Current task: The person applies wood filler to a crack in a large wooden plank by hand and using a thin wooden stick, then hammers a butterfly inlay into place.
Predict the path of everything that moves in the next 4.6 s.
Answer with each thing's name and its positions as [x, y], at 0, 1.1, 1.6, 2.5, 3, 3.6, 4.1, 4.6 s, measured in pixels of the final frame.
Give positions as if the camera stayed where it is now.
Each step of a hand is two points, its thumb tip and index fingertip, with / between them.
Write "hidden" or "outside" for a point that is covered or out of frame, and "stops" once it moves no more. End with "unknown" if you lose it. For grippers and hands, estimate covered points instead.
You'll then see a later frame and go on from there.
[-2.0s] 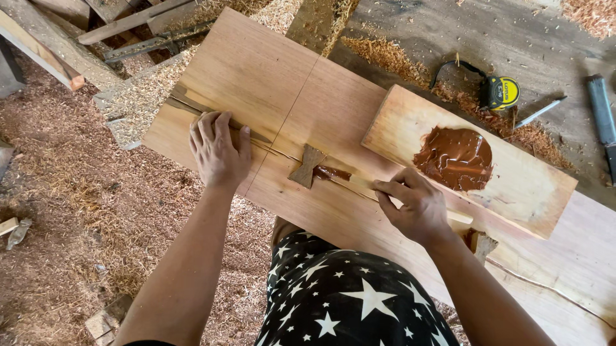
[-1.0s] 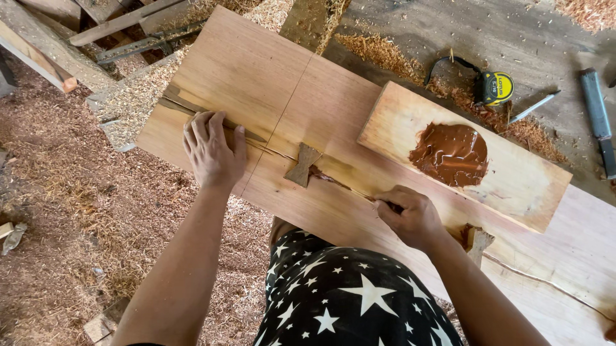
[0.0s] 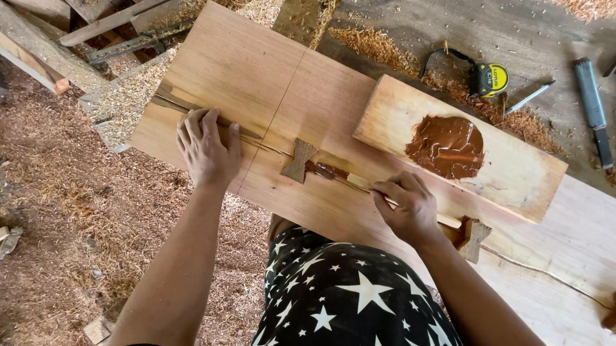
thin wooden stick: [389, 195] [478, 194] [479, 189] [441, 216] [544, 210] [405, 225] [400, 226] [397, 222]
left hand: [235, 125]/[214, 111] [221, 127]/[202, 113] [223, 127]/[203, 115] [226, 130]/[204, 117] [222, 136]/[205, 127] [191, 112]/[169, 96] [196, 108]/[172, 92] [197, 109]/[171, 91]
right hand: [375, 195]/[374, 188] [474, 190]/[474, 182] [470, 185]/[469, 175] [447, 216]/[435, 212] [549, 205]/[523, 201] [407, 226]/[401, 219] [381, 219]/[378, 209] [379, 219]/[377, 208]

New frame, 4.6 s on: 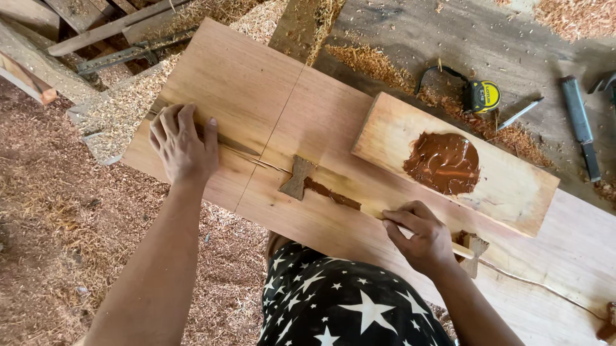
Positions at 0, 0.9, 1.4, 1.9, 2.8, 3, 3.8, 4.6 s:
thin wooden stick: [405, 226] [421, 234] [419, 238] [455, 243] [479, 227] [459, 237] [388, 260] [391, 233]
left hand: [213, 120]/[189, 104] [215, 114]/[193, 102] [216, 112]/[196, 102] [219, 122]/[196, 105] [276, 109]/[265, 75] [310, 91]/[311, 57] [347, 72]/[355, 44] [348, 68]/[356, 47]
right hand: [387, 223]/[386, 213] [407, 231]/[412, 223] [401, 230]/[403, 221] [455, 246]/[454, 238] [472, 212]/[475, 207] [458, 222]/[455, 221] [412, 258]/[413, 251] [409, 225]/[408, 232]

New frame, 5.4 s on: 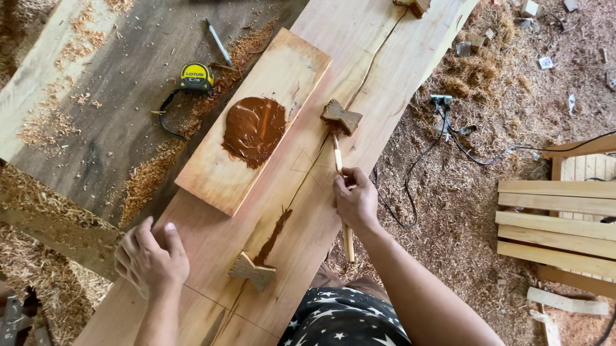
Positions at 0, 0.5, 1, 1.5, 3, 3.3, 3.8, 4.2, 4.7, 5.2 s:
thin wooden stick: [343, 196] [341, 199] [350, 194] [344, 200] [355, 200] [366, 197] [357, 202] [361, 197] [346, 201] [307, 165]
right hand: [336, 175]/[338, 175] [334, 185]/[338, 185] [340, 176]/[343, 174] [336, 183]/[337, 182] [345, 191]/[349, 186] [356, 184]/[357, 180] [348, 193]/[349, 189] [351, 192]/[355, 187] [341, 201]/[337, 196] [294, 164]/[290, 159]

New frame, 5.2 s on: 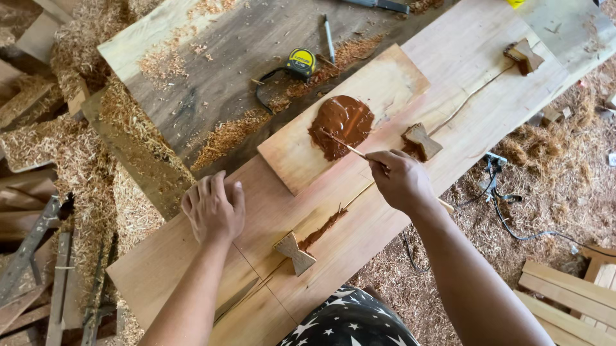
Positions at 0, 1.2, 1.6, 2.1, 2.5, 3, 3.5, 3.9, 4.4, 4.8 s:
thin wooden stick: [385, 168] [413, 225] [395, 238] [396, 242] [403, 235] [418, 227] [417, 227] [406, 239] [419, 226] [406, 227]
right hand: [372, 163]/[370, 157] [417, 218]/[408, 212] [388, 233]/[394, 230] [390, 233]/[394, 230] [396, 233]/[400, 227] [409, 223]/[412, 215] [411, 224]/[409, 219] [394, 239]/[394, 230] [411, 226]/[412, 220] [404, 229]/[399, 225]

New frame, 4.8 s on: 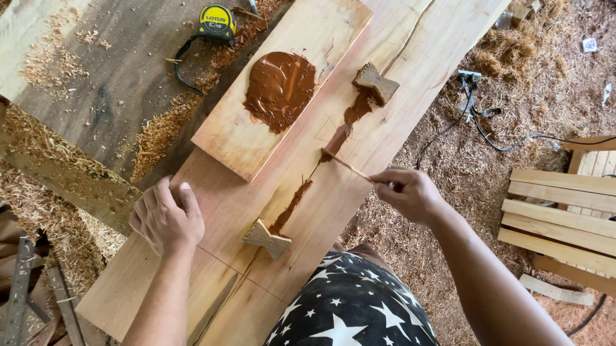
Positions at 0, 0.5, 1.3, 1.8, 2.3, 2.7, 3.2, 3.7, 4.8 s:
thin wooden stick: [381, 185] [386, 186] [383, 191] [369, 211] [401, 182] [397, 146] [423, 107] [432, 118] [379, 188]
right hand: [380, 188]/[375, 184] [384, 189]/[381, 186] [376, 193]/[371, 183] [358, 213]/[353, 200] [380, 185]/[369, 182] [375, 159]/[361, 156] [398, 129]/[385, 129] [410, 124]/[400, 125] [375, 192]/[372, 186]

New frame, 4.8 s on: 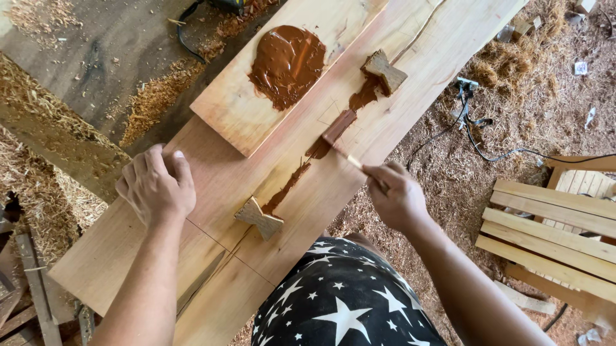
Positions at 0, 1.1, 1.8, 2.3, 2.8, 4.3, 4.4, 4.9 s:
thin wooden stick: [375, 176] [335, 106] [403, 165] [393, 163] [368, 187] [350, 189] [360, 192] [395, 163]
right hand: [372, 180]/[368, 174] [321, 103]/[320, 100] [402, 161]/[397, 157] [386, 156]/[383, 151] [360, 186]/[357, 178] [348, 191]/[343, 188] [355, 192]/[349, 191] [394, 157]/[389, 157]

